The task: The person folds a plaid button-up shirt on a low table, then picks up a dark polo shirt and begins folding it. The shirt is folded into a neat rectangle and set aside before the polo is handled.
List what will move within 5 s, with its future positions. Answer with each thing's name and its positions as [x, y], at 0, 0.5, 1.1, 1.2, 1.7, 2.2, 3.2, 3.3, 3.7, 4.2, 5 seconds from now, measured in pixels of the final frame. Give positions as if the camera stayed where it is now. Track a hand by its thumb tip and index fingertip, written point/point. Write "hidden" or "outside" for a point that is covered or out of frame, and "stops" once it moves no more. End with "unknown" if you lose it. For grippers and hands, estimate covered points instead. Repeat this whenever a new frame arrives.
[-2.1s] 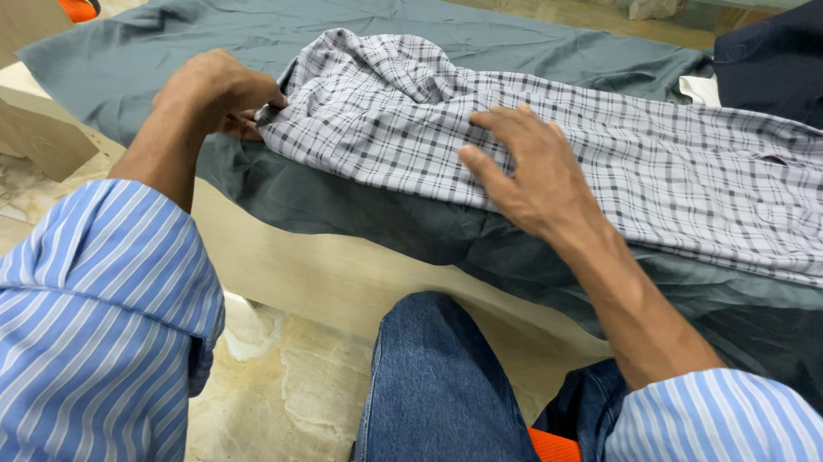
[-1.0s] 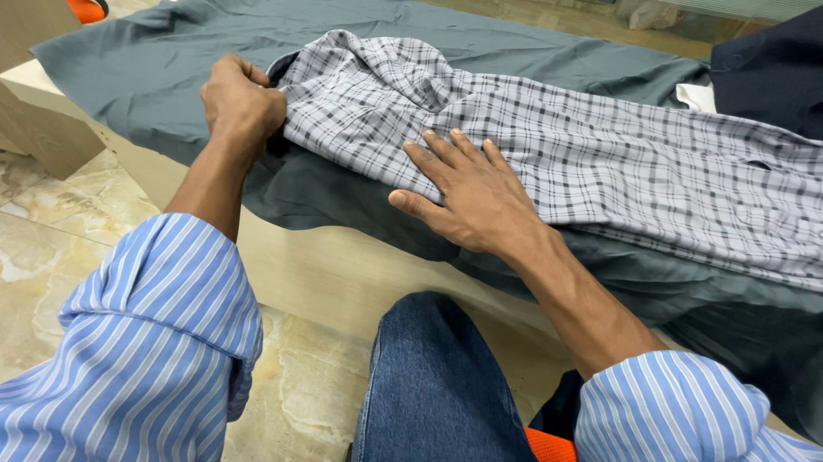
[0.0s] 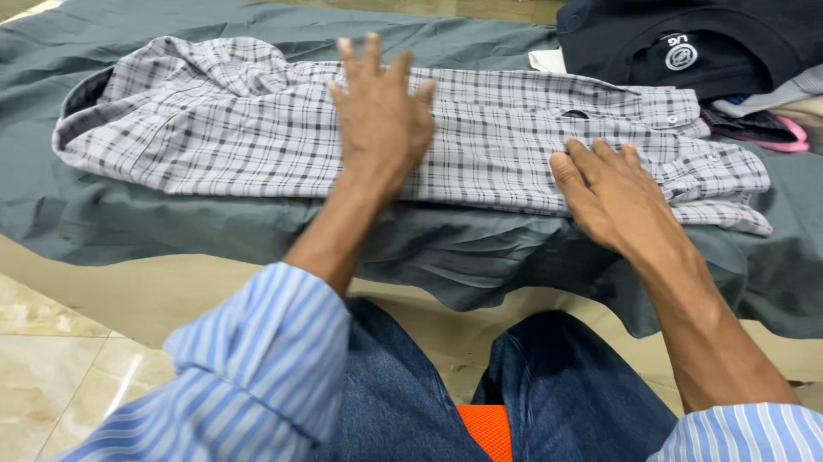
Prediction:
grey plaid button-up shirt: [424, 139] [424, 139] [405, 132] [402, 132] [406, 126] [402, 133] [383, 128] [374, 130] [360, 131] [366, 129] [373, 126]
left hand: [434, 85]/[404, 54] [524, 172]/[507, 135] [521, 173]/[503, 138] [522, 173]/[503, 138] [519, 174]/[502, 135] [558, 157]/[542, 106] [508, 26]/[587, 75] [522, 53]/[553, 101] [511, 104]/[513, 118] [518, 107]/[495, 80] [554, 132]/[537, 112]
right hand: [555, 158]/[572, 142] [686, 169]/[706, 153] [696, 171]/[719, 217] [703, 162]/[718, 195] [719, 111]/[701, 107] [716, 105]/[690, 101] [555, 95]/[541, 77] [527, 118]/[522, 96] [589, 101]/[566, 89] [526, 140]/[527, 108] [597, 112]/[601, 149]

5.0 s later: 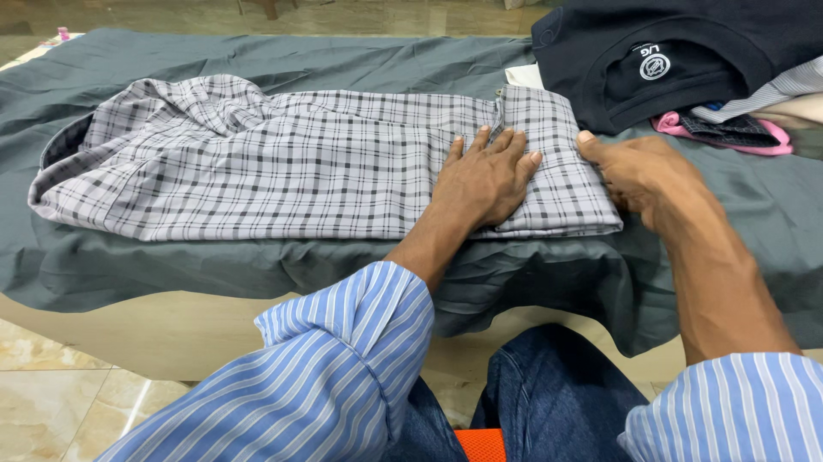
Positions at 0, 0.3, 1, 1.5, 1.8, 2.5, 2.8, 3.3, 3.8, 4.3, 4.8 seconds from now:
grey plaid button-up shirt: [347, 164] [345, 163] [447, 172] [423, 173] [419, 175] [340, 169] [358, 176] [327, 171] [315, 173] [305, 169] [336, 178]
left hand: [534, 156]/[520, 135] [534, 153]/[518, 132] [447, 124]/[431, 105] [285, 148]/[272, 132] [313, 127]/[280, 95] [446, 93]/[455, 112] [381, 114]/[398, 130] [328, 128]/[343, 146] [406, 118]/[408, 75] [394, 140]/[381, 114] [265, 146]/[261, 131]
right hand: [576, 134]/[586, 169] [563, 140]/[583, 163] [651, 143]/[649, 151] [652, 155]/[650, 162] [655, 139]/[660, 140] [429, 129]/[425, 124] [450, 134]/[453, 115] [404, 172]/[412, 129] [408, 141]/[414, 101] [414, 152]/[429, 130] [328, 158]/[341, 133]

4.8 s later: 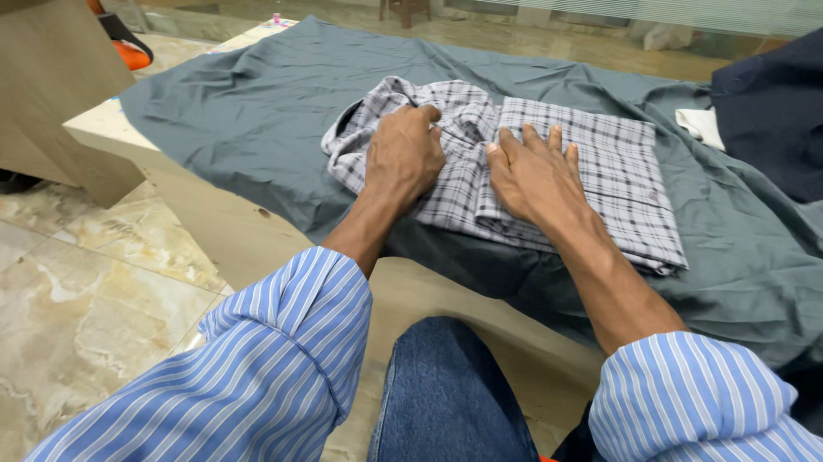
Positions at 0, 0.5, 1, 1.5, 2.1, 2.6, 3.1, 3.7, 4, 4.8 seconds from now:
grey plaid button-up shirt: [486, 173] [503, 173] [555, 170] [585, 176] [588, 179] [593, 177] [610, 171] [628, 214] [601, 211] [621, 185]
left hand: [438, 132]/[434, 118] [350, 129]/[333, 125] [535, 56]/[502, 29] [678, 161]/[690, 133] [531, 130]/[495, 142] [531, 130]/[504, 129] [602, 204]/[561, 195] [536, 143]/[504, 135] [535, 157]/[498, 132] [595, 73]/[591, 37]
right hand: [493, 152]/[503, 132] [421, 163]/[442, 146] [554, 62]/[490, 89] [697, 109]/[655, 128] [649, 175]/[705, 209] [654, 175]/[673, 198] [666, 86]/[677, 67] [684, 173]/[704, 180] [654, 184]/[666, 195] [712, 143]/[709, 136]

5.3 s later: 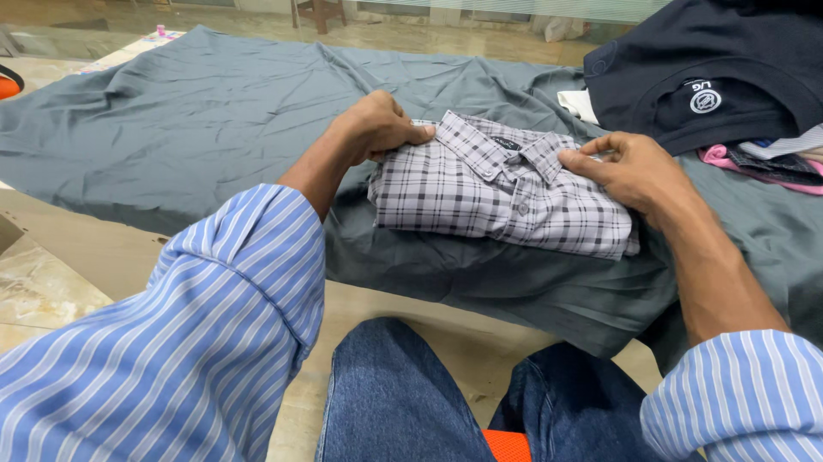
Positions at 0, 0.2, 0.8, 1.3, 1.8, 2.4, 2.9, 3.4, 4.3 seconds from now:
grey plaid button-up shirt: [504, 190] [502, 191] [502, 145] [496, 172] [498, 130] [494, 171] [490, 163] [490, 163] [494, 170]
left hand: [437, 136]/[409, 135] [431, 148]/[385, 148] [417, 77]/[430, 82] [431, 99]/[418, 110] [419, 40]/[415, 36] [429, 114]/[402, 93] [489, 150]/[481, 126] [471, 133]/[470, 112] [424, 133]/[399, 121]
right hand: [561, 158]/[580, 160] [566, 160]/[587, 172] [603, 80]/[597, 86] [599, 116]/[586, 147] [604, 74]/[608, 89] [585, 121]/[598, 127] [502, 142]/[513, 134] [541, 151]/[564, 138] [551, 153]/[581, 136]

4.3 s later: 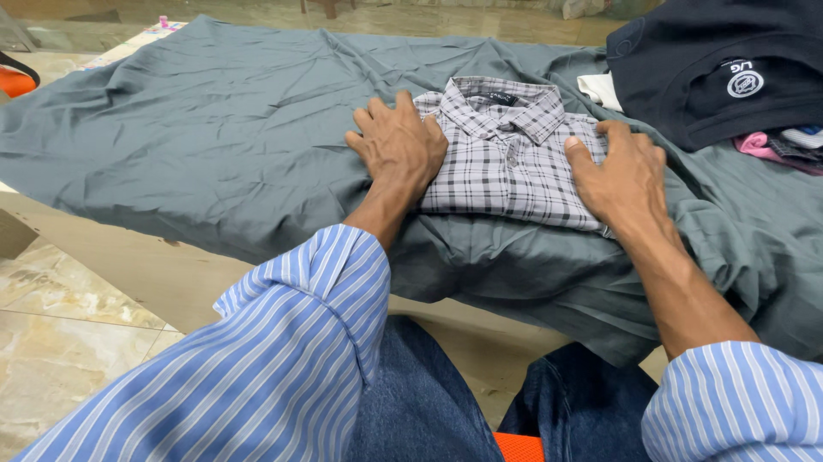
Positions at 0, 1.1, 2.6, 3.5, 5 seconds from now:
grey plaid button-up shirt: [508, 160] [557, 194] [529, 220] [535, 220] [524, 226]
left hand: [434, 122]/[408, 109] [473, 190]/[429, 131] [534, 224]/[509, 174] [506, 191]/[490, 166] [438, 159]/[418, 148]
right hand: [570, 142]/[602, 122] [652, 190]/[675, 196] [522, 156]/[534, 168] [540, 141]/[541, 156] [592, 183]/[611, 183]

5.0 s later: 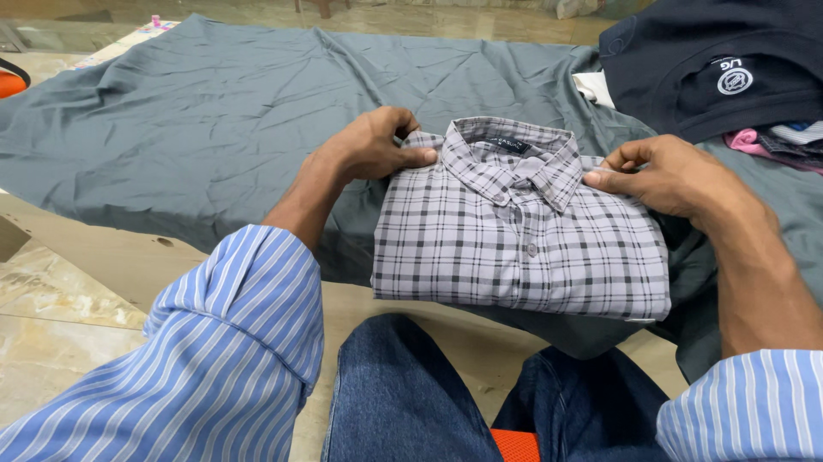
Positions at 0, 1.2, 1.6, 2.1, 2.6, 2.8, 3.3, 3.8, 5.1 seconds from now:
grey plaid button-up shirt: [521, 225] [524, 181] [507, 197] [505, 196] [497, 191] [498, 191] [492, 192] [492, 195] [490, 199]
left hand: [433, 157]/[413, 146] [423, 60]/[444, 74] [423, 112]/[406, 87] [470, 108]/[435, 92] [429, 101]/[430, 88] [438, 98]/[447, 91] [417, 114]/[437, 122] [447, 109]/[443, 105] [434, 115]/[420, 115]
right hand: [589, 181]/[608, 180] [644, 83]/[629, 107] [585, 133]/[605, 117] [513, 126]/[565, 112] [547, 132]/[555, 109] [545, 136]/[519, 118] [546, 121]/[541, 119] [546, 123]/[560, 112] [518, 138]/[531, 124]

